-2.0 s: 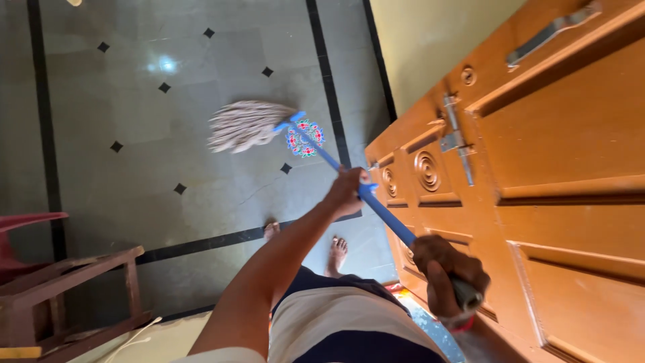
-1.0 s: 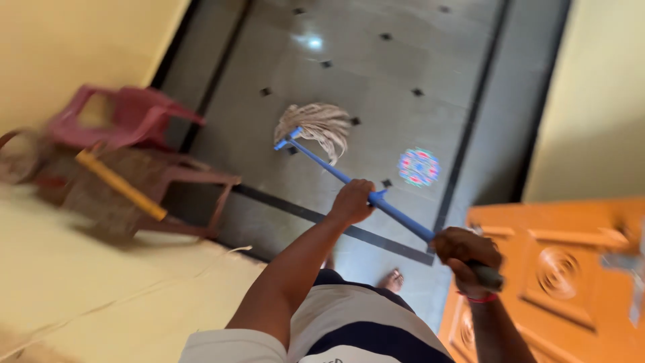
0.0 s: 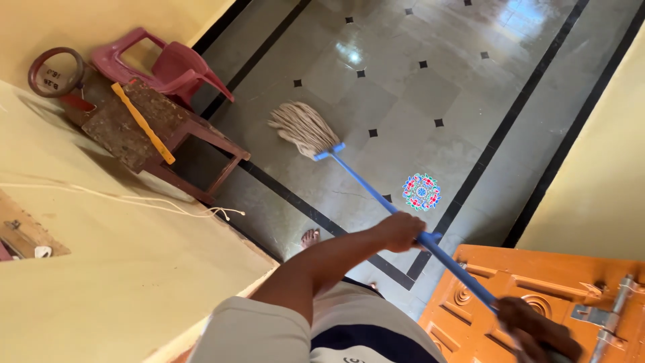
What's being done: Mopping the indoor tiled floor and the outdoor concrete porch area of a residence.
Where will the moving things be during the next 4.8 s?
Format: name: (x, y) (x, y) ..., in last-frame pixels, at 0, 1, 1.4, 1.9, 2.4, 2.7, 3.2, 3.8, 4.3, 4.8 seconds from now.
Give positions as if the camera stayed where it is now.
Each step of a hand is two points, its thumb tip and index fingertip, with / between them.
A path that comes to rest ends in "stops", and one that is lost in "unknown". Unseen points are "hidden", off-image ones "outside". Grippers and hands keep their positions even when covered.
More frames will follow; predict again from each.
blue-handled string mop: (377, 197) (239, 35) (239, 41) (351, 153) (322, 154) (263, 129) (344, 202) (398, 320) (265, 349) outside
left hand: (425, 251)/(416, 237) (281, 154)/(273, 146) (283, 179)/(273, 173) (392, 184)/(389, 179) (361, 184)/(359, 178) (290, 160)/(293, 153) (360, 231)/(366, 222) (413, 337)/(412, 328) (316, 348)/(308, 337) outside
right hand: (528, 332)/(518, 314) (291, 61)/(290, 65) (287, 90)/(289, 88) (508, 202)/(496, 207) (442, 209)/(446, 216) (323, 179)/(331, 184) (432, 311)/(429, 319) outside outside outside

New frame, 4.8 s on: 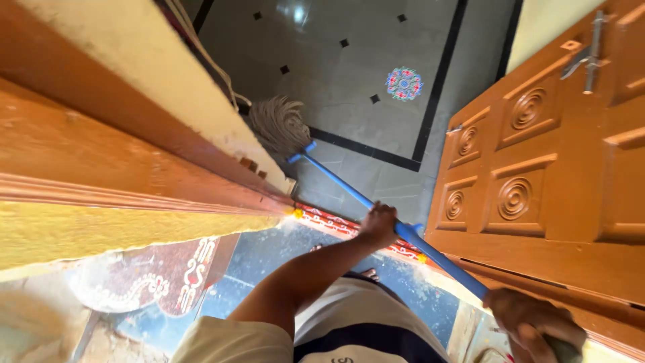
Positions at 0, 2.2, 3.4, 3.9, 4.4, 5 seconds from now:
blue-handled string mop: (361, 199) (453, 326) (458, 300) (453, 349) (414, 162) (401, 207)
left hand: (405, 228)/(392, 222) outside (454, 352)/(450, 339) outside (365, 225)/(366, 204) (396, 251)/(407, 218)

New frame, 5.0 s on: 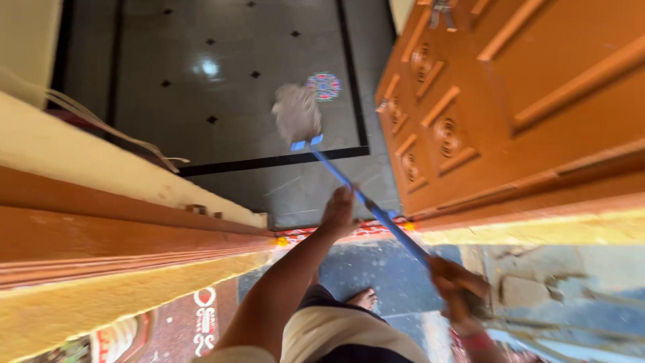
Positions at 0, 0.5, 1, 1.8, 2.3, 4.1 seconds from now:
blue-handled string mop: (343, 179) (379, 249) (280, 144) (405, 208) (423, 225) (421, 249)
left hand: (362, 221)/(356, 188) (412, 287)/(409, 282) (305, 241)/(292, 224) (403, 250)/(406, 227) (419, 259)/(435, 258) (430, 279)/(430, 268)
right hand: (441, 288)/(441, 293) outside (322, 196)/(327, 196) (498, 349)/(498, 346) outside outside

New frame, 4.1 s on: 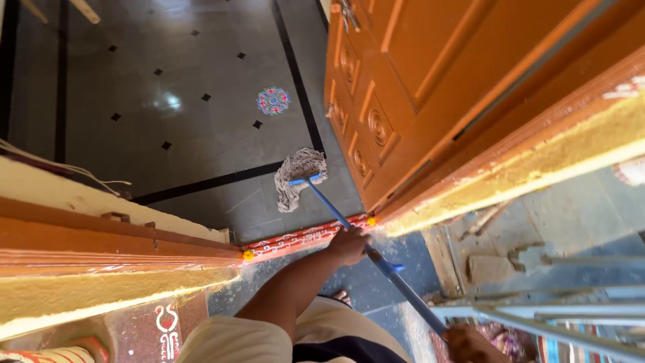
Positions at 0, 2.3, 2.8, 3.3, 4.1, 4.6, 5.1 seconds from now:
blue-handled string mop: (345, 223) outside outside outside outside outside outside
left hand: (366, 254)/(366, 244) outside outside outside outside outside outside

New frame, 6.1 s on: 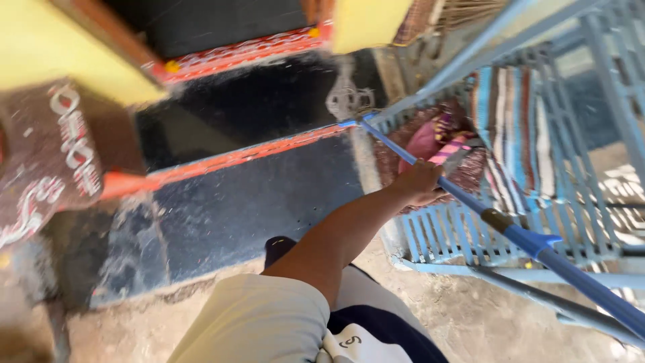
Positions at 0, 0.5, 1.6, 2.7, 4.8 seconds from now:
blue-handled string mop: (428, 173) (280, 248) (378, 245) (205, 299) (457, 333)
left hand: (451, 196)/(439, 176) (310, 229)/(304, 223) (398, 251)/(392, 226) (240, 276)/(229, 270) (474, 347)/(468, 335)

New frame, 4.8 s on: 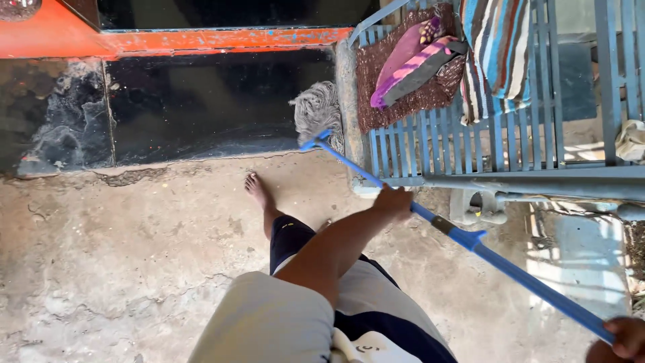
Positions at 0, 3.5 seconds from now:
pink cloth mat: (415, 63) (315, 34)
right hand: outside/(639, 346) (344, 32)/(339, 28)

